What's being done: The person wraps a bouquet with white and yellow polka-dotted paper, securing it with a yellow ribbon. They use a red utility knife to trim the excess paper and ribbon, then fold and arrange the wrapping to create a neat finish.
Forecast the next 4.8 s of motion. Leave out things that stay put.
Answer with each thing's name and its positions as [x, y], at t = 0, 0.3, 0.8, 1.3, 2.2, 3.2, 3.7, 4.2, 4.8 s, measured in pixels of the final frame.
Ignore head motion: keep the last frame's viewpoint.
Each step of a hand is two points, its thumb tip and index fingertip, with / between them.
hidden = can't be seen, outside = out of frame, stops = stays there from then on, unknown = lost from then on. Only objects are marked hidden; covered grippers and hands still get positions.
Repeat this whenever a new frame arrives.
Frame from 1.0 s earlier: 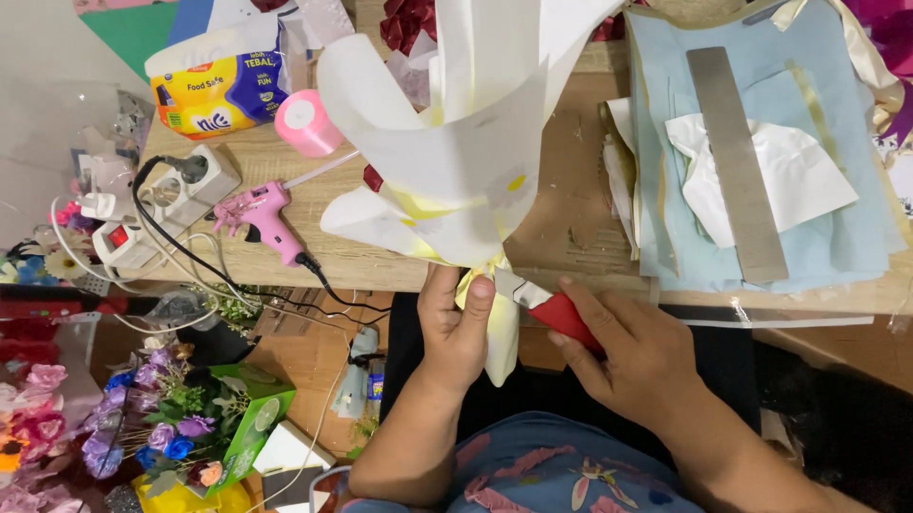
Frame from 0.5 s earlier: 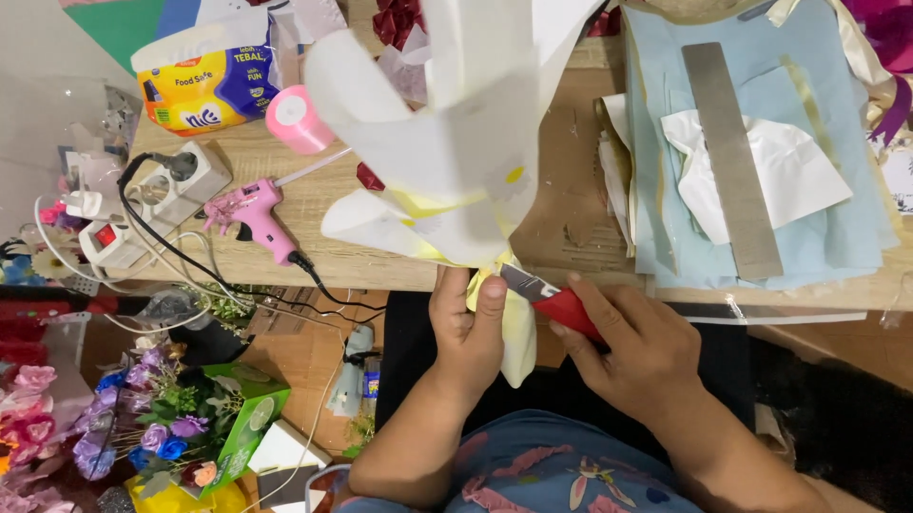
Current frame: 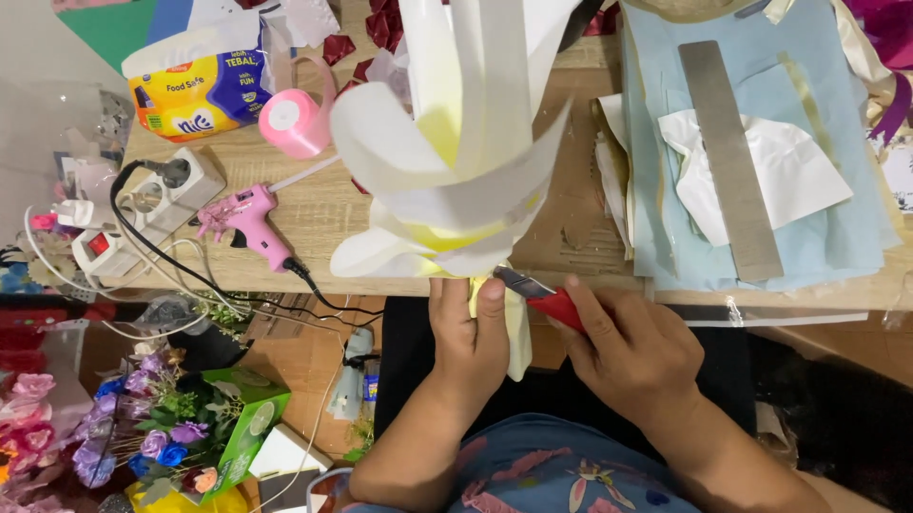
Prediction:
bouquet wrapped in white and yellow paper: [459, 171] [460, 163] [447, 146] [510, 145] [522, 155] [452, 134] [458, 130] [438, 136] [491, 154]
red utility knife: [556, 304] [558, 303] [552, 301] [584, 299] [572, 303] [537, 294] [547, 306] [541, 318] [548, 306]
left hand: [489, 283]/[486, 231] [478, 285]/[469, 227] [475, 269]/[493, 220] [513, 263]/[509, 204] [499, 268]/[505, 215] [457, 262]/[501, 256] [468, 264]/[503, 228] [448, 256]/[456, 210] [467, 265]/[471, 218]
right hand: [560, 313]/[569, 278] [561, 314]/[564, 270] [550, 325]/[538, 278] [581, 316]/[595, 274] [575, 313]/[590, 278] [536, 316]/[541, 264] [561, 320]/[532, 287] [534, 334]/[559, 280] [545, 317]/[559, 284]

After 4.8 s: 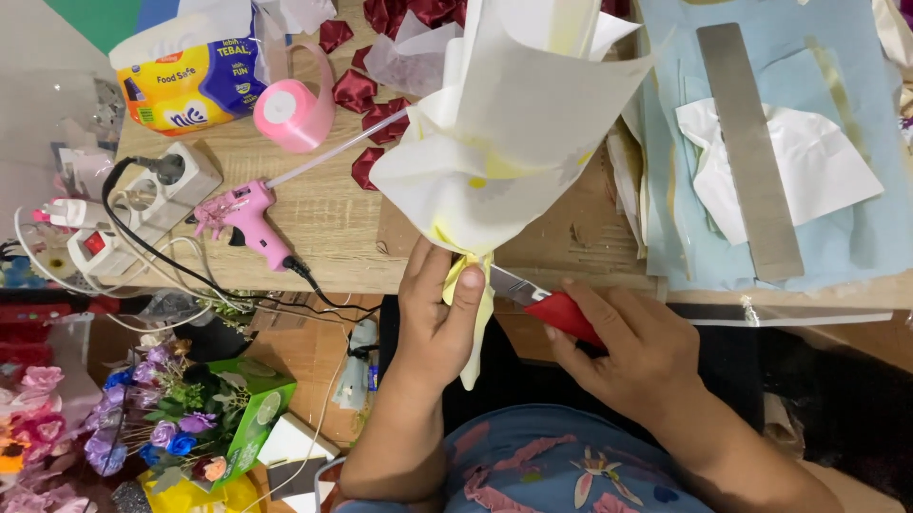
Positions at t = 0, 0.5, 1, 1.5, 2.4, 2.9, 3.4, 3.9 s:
bouquet wrapped in white and yellow paper: [496, 150] [519, 153] [472, 132] [469, 128] [295, 155] [484, 164] [553, 173] [537, 165]
red utility knife: [556, 309] [565, 306] [571, 303] [558, 314] [522, 220] [555, 217] hidden hidden
left hand: [471, 269]/[475, 218] [488, 271]/[494, 232] [492, 272]/[501, 215] [480, 273]/[504, 219] [395, 260]/[394, 214] [494, 281]/[474, 220] [523, 294]/[520, 249] [499, 303]/[515, 257]
right hand: [552, 319]/[568, 286] [559, 318]/[578, 283] [568, 314]/[587, 278] [565, 342]/[554, 292] [541, 265]/[560, 194] [507, 268]/[501, 254] [542, 271]/[532, 271] [550, 295]/[541, 305]

